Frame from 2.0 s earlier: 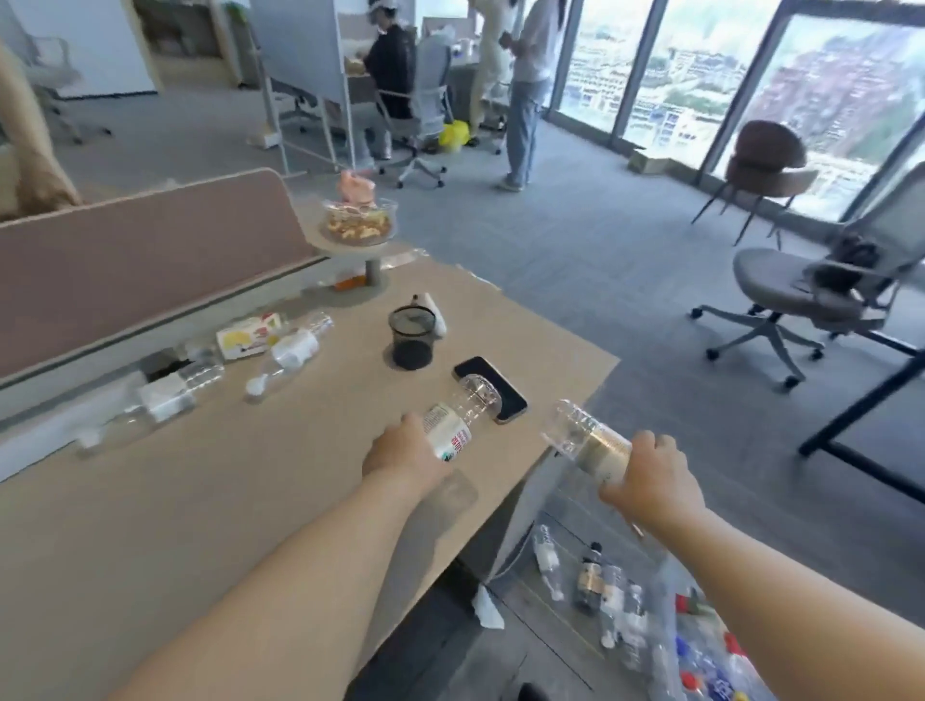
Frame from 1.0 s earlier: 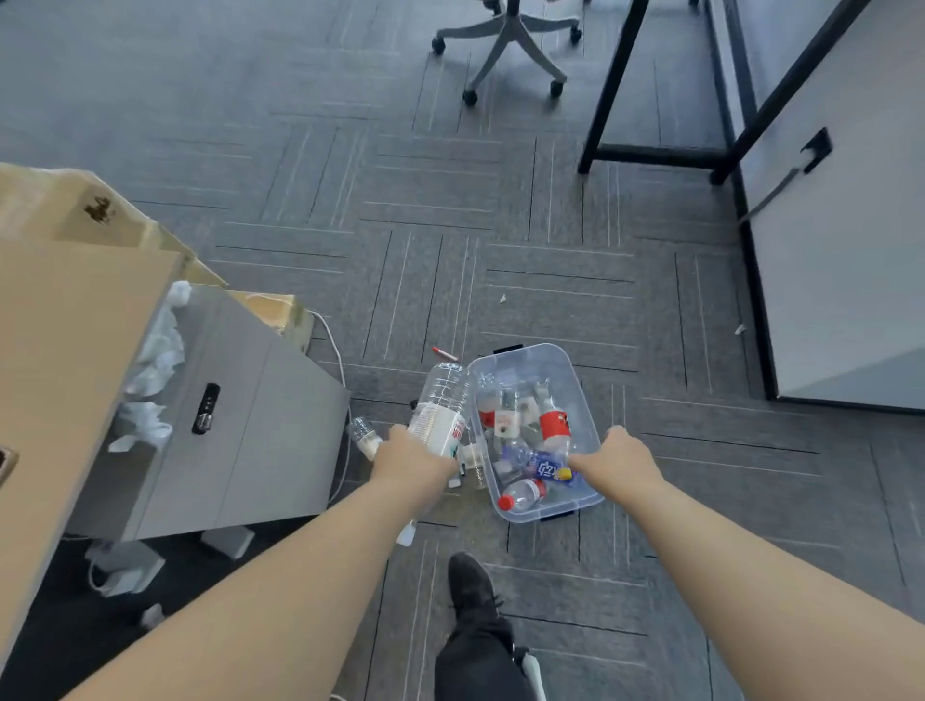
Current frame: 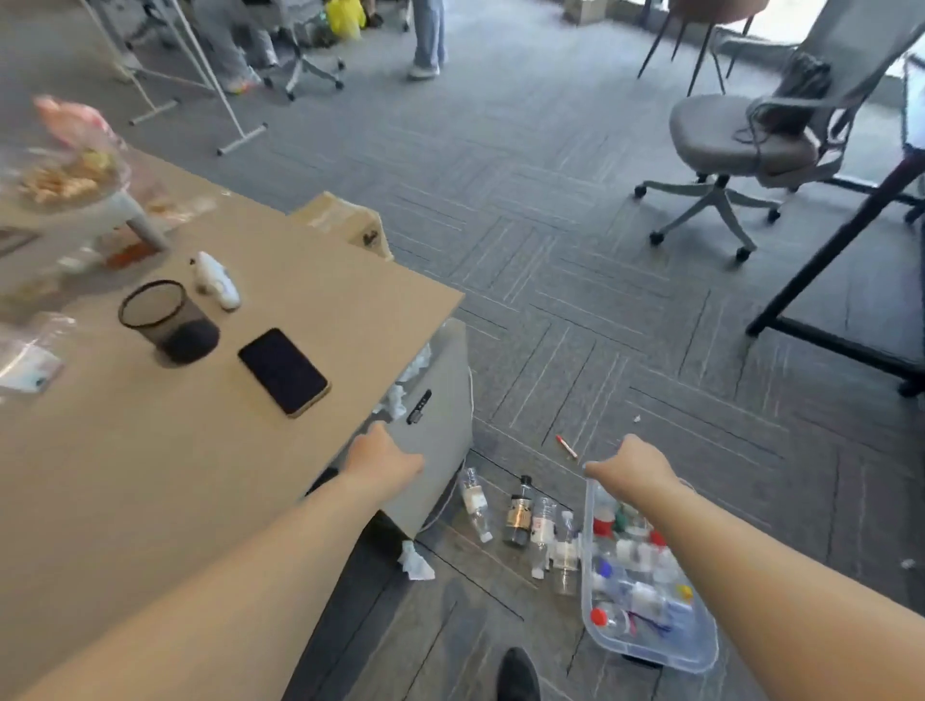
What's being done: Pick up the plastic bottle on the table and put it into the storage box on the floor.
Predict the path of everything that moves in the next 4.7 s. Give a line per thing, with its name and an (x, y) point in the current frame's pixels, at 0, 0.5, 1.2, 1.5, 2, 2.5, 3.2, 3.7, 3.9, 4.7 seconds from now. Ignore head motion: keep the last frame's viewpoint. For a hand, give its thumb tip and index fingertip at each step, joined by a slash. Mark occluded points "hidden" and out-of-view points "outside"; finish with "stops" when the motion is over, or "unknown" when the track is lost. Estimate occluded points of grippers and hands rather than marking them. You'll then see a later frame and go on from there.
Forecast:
clear water bottle with white cap: outside outside outside outside outside outside (500, 442) (571, 487) (554, 490) (607, 550)
clear water bottle with white cap: (29, 367) (29, 367) (29, 367) (29, 367) (73, 415) (24, 377) (746, 688) (732, 629) (715, 589) (662, 603)
left hand: (420, 456)/(388, 429) outside outside outside outside outside (466, 523)/(436, 442) (623, 512)/(576, 470) (618, 509)/(576, 477) (652, 509)/(602, 479)
right hand: (588, 464)/(615, 455) (54, 480)/(122, 436) outside outside (9, 441)/(6, 411) outside (668, 681)/(755, 676) (726, 596)/(768, 593) (715, 555)/(755, 557) (726, 571)/(745, 576)

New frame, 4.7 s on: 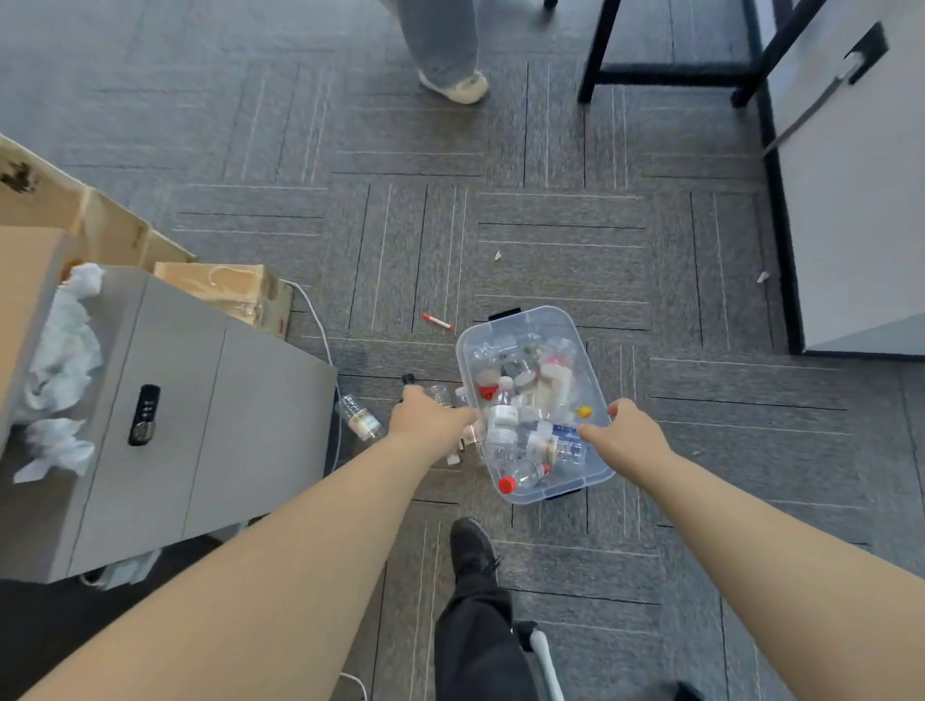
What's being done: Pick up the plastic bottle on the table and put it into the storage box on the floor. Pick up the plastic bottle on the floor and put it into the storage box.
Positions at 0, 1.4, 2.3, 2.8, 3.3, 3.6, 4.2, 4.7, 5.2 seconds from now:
bottle with yellow fruit label: outside outside outside outside (429, 460) (564, 528) (533, 362) stops
left hand: (475, 405)/(420, 388) outside outside outside outside (265, 578)/(256, 615) (367, 499)/(373, 510) (364, 476)/(362, 483) (391, 432)/(363, 437)
right hand: (580, 425)/(605, 413) outside outside outside outside/(374, 628) (502, 633)/(546, 610) (515, 412)/(554, 396) (423, 442)/(429, 440) (420, 408)/(420, 406)

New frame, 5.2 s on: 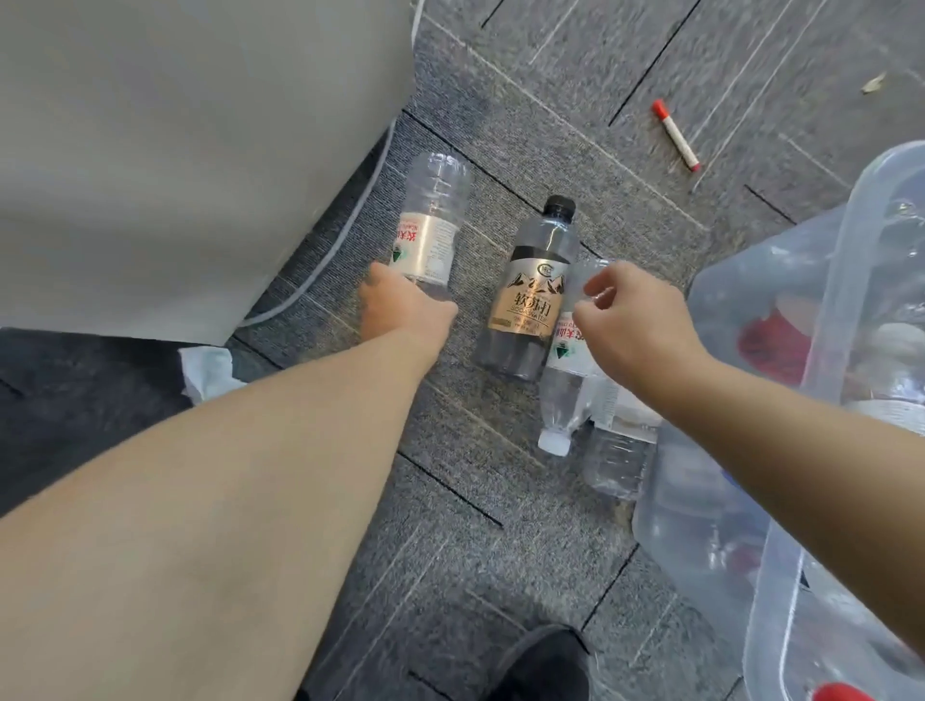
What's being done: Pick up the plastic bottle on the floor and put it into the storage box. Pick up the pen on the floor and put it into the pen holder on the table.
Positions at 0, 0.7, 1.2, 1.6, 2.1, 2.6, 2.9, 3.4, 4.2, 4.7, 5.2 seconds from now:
clear water bottle with red and white label: (425, 246) (450, 123) outside outside stops
black-capped bottle with gold label: (530, 293) (620, 167) outside outside outside stops
clear water bottle with red and white label: (572, 361) (572, 361) (572, 361) (572, 361) (572, 361) (574, 355) (501, 300) (499, 242) outside outside outside
clear water bottle with white cap: (624, 434) (624, 434) (624, 434) (624, 434) (624, 434) (624, 434) (633, 385) (654, 346) outside outside outside
left hand: (453, 304)/(385, 279) (561, 276)/(384, 208) outside outside (639, 445)/(582, 405) (602, 387)/(539, 353) (536, 333)/(483, 303) (556, 274)/(471, 239) outside outside unknown
right hand: (588, 292)/(582, 286) (665, 299)/(746, 222) unknown

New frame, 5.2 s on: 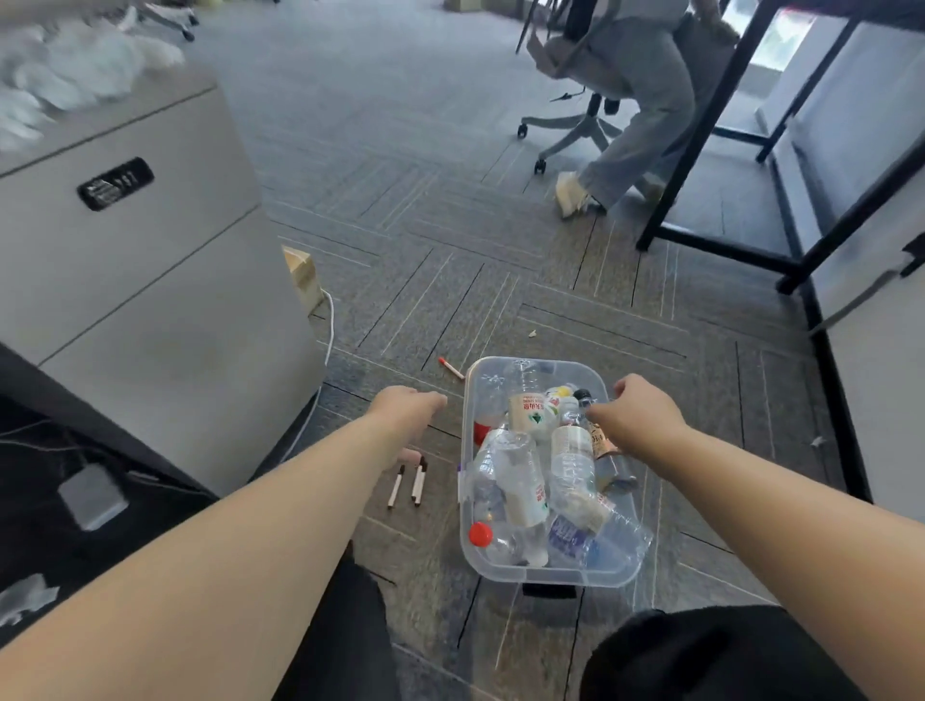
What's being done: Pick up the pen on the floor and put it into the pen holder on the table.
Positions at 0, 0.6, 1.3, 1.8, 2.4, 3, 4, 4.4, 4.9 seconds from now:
white pen with black cap: (396, 486) (396, 486) (396, 486) (397, 480) (413, 472) (395, 485) (377, 460) (369, 428) (375, 426)
white pen with black cap: (416, 481) (416, 481) (416, 481) (416, 481) (416, 481) (397, 493) (381, 461) (371, 429) (378, 429)
white pen with black cap: (421, 486) (421, 486) (421, 486) (421, 486) (421, 486) (421, 486) (393, 461) (375, 431) (383, 432)
bunch of blue and black capped pens: hidden (463, 477) (463, 477) (450, 477) (452, 477) (447, 472) (421, 437) (435, 382) (445, 373)
left hand: (443, 397)/(420, 390) (362, 456)/(356, 454) (394, 492)/(376, 481) (393, 494)/(387, 485) (415, 482)/(402, 476) (386, 491)/(379, 498) (389, 462)/(391, 470) (376, 428)/(375, 446) (384, 435)/(374, 442)
right hand: (590, 405)/(611, 394) (408, 491)/(425, 487) (445, 499)/(471, 480) (449, 490)/(453, 486) (447, 484)/(458, 486) (442, 482)/(454, 482) (408, 446)/(407, 455) (434, 392)/(436, 397) (441, 381)/(450, 381)

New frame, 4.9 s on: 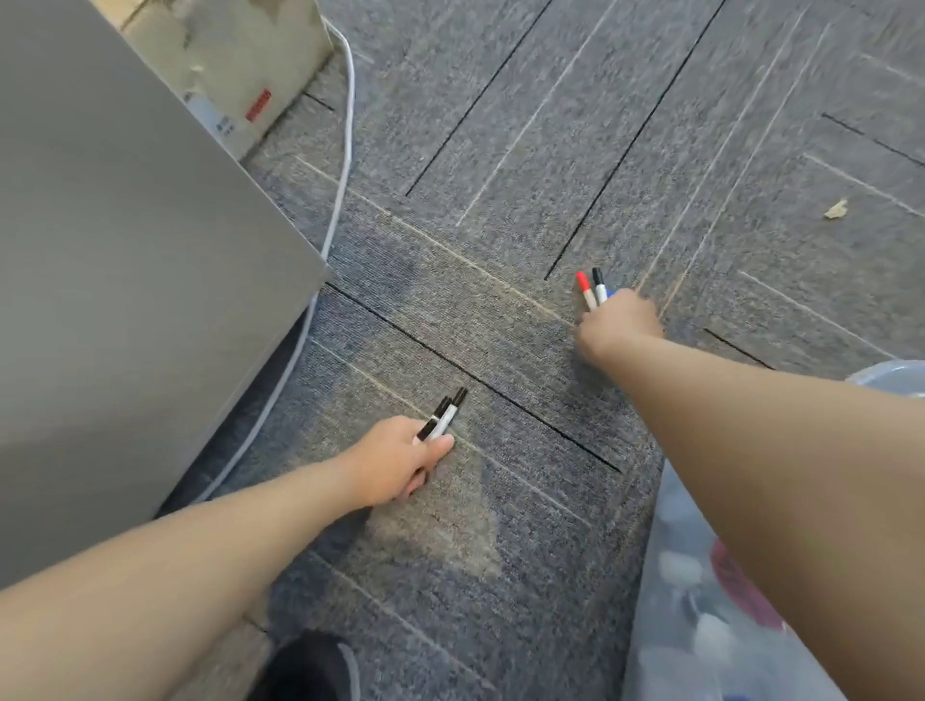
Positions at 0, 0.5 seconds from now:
white pen with black cap: (431, 422) (382, 447)
white pen with black cap: (437, 419) (397, 443)
white pen with black cap: (448, 415) (430, 420)
left hand: (448, 439)/(427, 468) (448, 447)/(446, 675)

